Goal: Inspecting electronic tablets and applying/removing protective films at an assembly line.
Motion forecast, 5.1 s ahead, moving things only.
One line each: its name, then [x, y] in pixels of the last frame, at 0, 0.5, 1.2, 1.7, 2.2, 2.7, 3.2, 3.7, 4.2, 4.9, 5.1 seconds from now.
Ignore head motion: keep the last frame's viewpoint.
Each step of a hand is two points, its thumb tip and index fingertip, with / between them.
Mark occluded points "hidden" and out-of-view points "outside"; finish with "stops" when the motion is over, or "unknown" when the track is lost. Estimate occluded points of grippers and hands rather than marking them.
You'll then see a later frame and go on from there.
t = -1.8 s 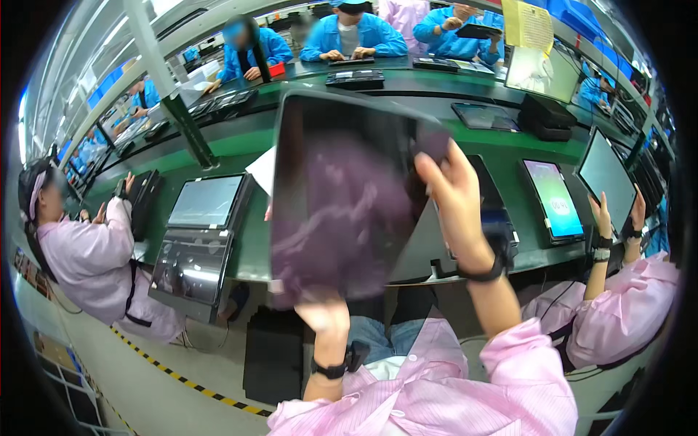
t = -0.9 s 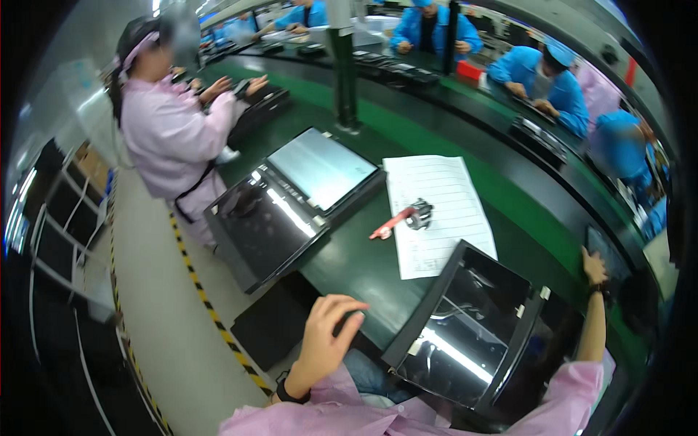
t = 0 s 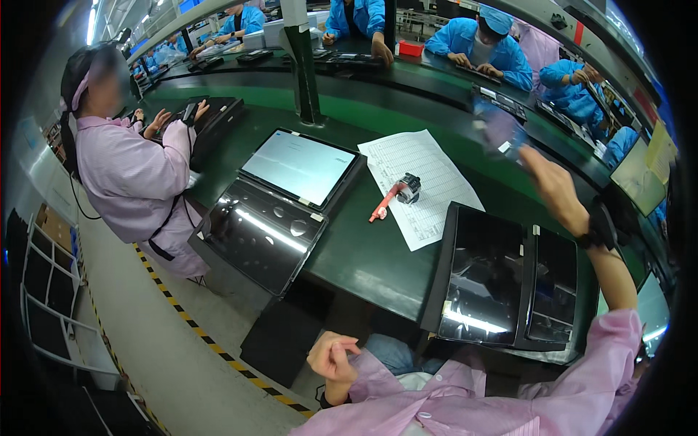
tablet with green-purple lock screen: [499, 131] [288, 168] [282, 160] [300, 163] stops
gray tablet with loose protective film: [552, 289] [552, 289] [552, 289] [552, 289] [542, 287] [565, 296] [558, 309] [566, 299] [557, 303] stops
left hand: [336, 340]/[349, 339] [284, 371]/[298, 369] [293, 354]/[307, 357] [353, 353]/[363, 361] [505, 372]/[506, 375] [531, 328]/[540, 299] [517, 385]/[537, 350] [507, 384]/[522, 323] [507, 370]/[497, 357] [493, 379]/[505, 350] [490, 383]/[502, 345]
right hand: [536, 178]/[524, 151] [340, 169]/[312, 167] [307, 167]/[284, 162] [441, 253]/[425, 236] [556, 310]/[564, 313] [577, 322]/[581, 315] [560, 341]/[567, 323] [563, 343]/[570, 331] stops

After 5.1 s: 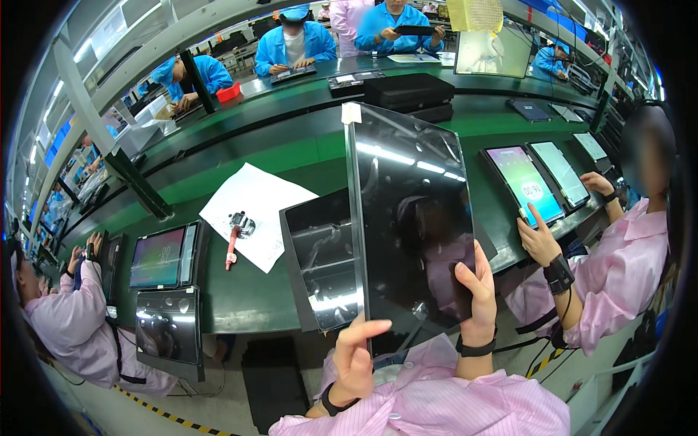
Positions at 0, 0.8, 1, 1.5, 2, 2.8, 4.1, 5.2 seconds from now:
gray tablet with loose protective film: [412, 229] [401, 238] [402, 238] [401, 233] [397, 238] [421, 228] [377, 280] [342, 331]
left hand: [367, 355]/[358, 313] [396, 361]/[381, 326] [401, 354]/[379, 316] [407, 356]/[371, 310] [360, 336]/[340, 276] [247, 226]/[232, 213] [254, 253]/[283, 279] [234, 342]/[271, 325]
right hand: [454, 266]/[460, 242] [445, 269]/[445, 244] [445, 267]/[445, 244] [444, 264]/[440, 243] [443, 266]/[448, 248] [459, 262]/[463, 239] [446, 318]/[463, 288] [443, 403]/[459, 366]

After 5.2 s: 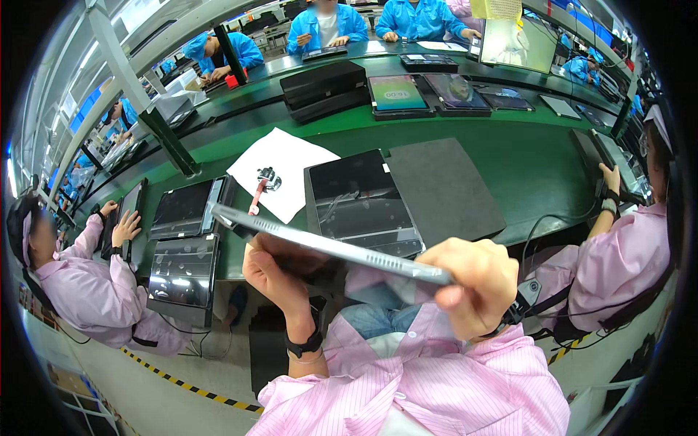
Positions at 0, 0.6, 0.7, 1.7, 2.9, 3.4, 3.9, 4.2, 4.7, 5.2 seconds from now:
gray tablet with loose protective film: [338, 253] [335, 332] [337, 334] [383, 294] [270, 337] [267, 317] [233, 367] [228, 394] [233, 405] [237, 419]
black Acer tablet: [504, 98] [504, 98] [504, 98] [504, 98] [504, 98] [504, 98] [452, 93] [448, 90] [453, 68] [184, 180]
left hand: [244, 254]/[279, 251] [229, 224]/[299, 266] [233, 226]/[305, 266] [276, 213]/[335, 247] [201, 217]/[259, 253] [183, 236]/[224, 261] [151, 339]/[182, 359] [150, 376]/[178, 382] [159, 392]/[188, 397] [175, 410]/[197, 414]
right hand: [411, 302]/[430, 273] [390, 274]/[393, 305] [390, 266]/[391, 298] [362, 186]/[363, 208] [321, 380]/[333, 363] [415, 393]/[421, 373] [448, 121]/[457, 90] [453, 110]/[453, 95] [467, 86]/[453, 68] [193, 196]/[152, 197]

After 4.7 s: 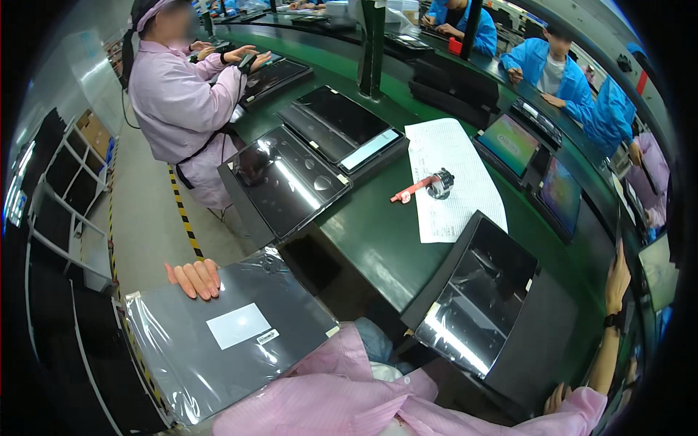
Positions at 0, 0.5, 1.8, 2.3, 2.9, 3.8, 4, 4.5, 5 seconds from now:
gray tablet with loose protective film: [229, 332] [216, 337] [494, 315] [518, 378] [493, 400] [483, 389] [493, 397] [514, 393] [524, 350]
black Acer tablet: [619, 238] [372, 107] [349, 113] stops
left hand: [167, 263]/[193, 294] [166, 278]/[185, 303] [388, 253]/[408, 250] [435, 421]/[433, 421] [479, 357]/[455, 369] [453, 335]/[435, 349] [455, 362]/[430, 359] outside [477, 363]/[495, 339]
right hand: [615, 264]/[621, 241] [365, 128]/[325, 90] [481, 363]/[506, 341] [521, 372]/[529, 343] [472, 368]/[462, 346] [465, 362]/[455, 343] [474, 358]/[469, 347] [518, 366]/[510, 342] [561, 366]/[546, 370]

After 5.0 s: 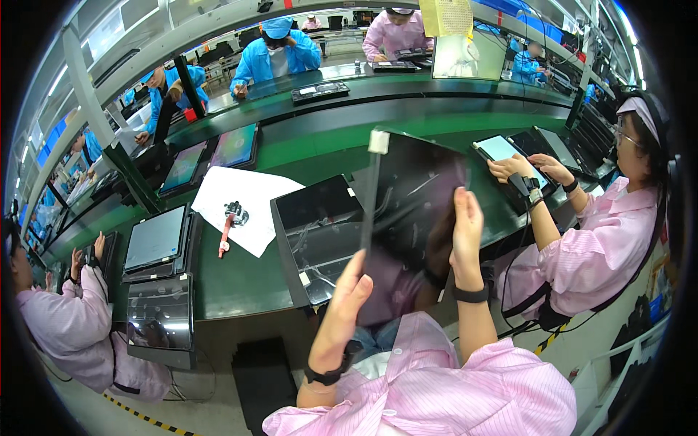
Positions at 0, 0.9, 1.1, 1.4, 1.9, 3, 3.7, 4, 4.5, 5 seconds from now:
black tablet with tape tabs: [322, 234] [322, 234] [322, 234] [322, 234] [322, 234] [322, 234] [322, 234] [322, 234] [322, 234] [305, 216]
gray tablet with loose protective film: [409, 223] [378, 260] [384, 263] [370, 252] [401, 261] [389, 278] [406, 338] [436, 217] [393, 193] [393, 193]
left hand: [375, 274]/[376, 246] [330, 271]/[364, 266] [338, 271]/[373, 266] [326, 272]/[351, 268] [337, 275]/[364, 272] [386, 362]/[352, 273] [329, 353]/[372, 323] [343, 316]/[334, 287] [332, 297]/[301, 269] [335, 301]/[307, 279]
right hand: [459, 190]/[456, 207] [427, 272]/[439, 279] [421, 261]/[437, 278] [428, 259]/[447, 263] [454, 222]/[456, 260] [451, 242]/[433, 233] [425, 336]/[429, 319] [470, 198]/[467, 192] [408, 187]/[411, 168] [359, 223]/[364, 205]

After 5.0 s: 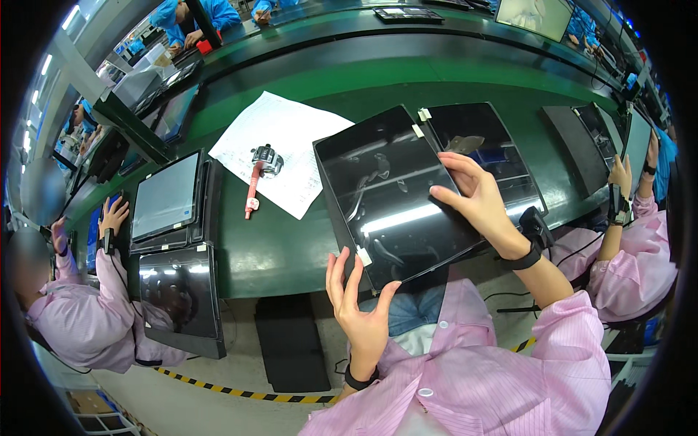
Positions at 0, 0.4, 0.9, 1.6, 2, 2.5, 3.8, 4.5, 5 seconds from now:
black tablet with tape tabs: [395, 198] [384, 176] [402, 333] [419, 322] [425, 236] [427, 248] [426, 251] [422, 260] [421, 255]
left hand: [394, 283]/[364, 257] [348, 292]/[314, 258] [355, 376]/[336, 336] [376, 365]/[366, 337] [333, 362]/[320, 297] [365, 367]/[340, 333] [391, 392]/[385, 354] [409, 388]/[385, 357] [416, 365]/[386, 354]
right hand: [436, 191]/[439, 163] [450, 221]/[451, 181] [455, 338]/[445, 333] [501, 263]/[492, 249] [488, 212]/[481, 176] [483, 218]/[469, 191] [477, 219]/[465, 195] [470, 224]/[459, 203] [469, 222]/[458, 202]

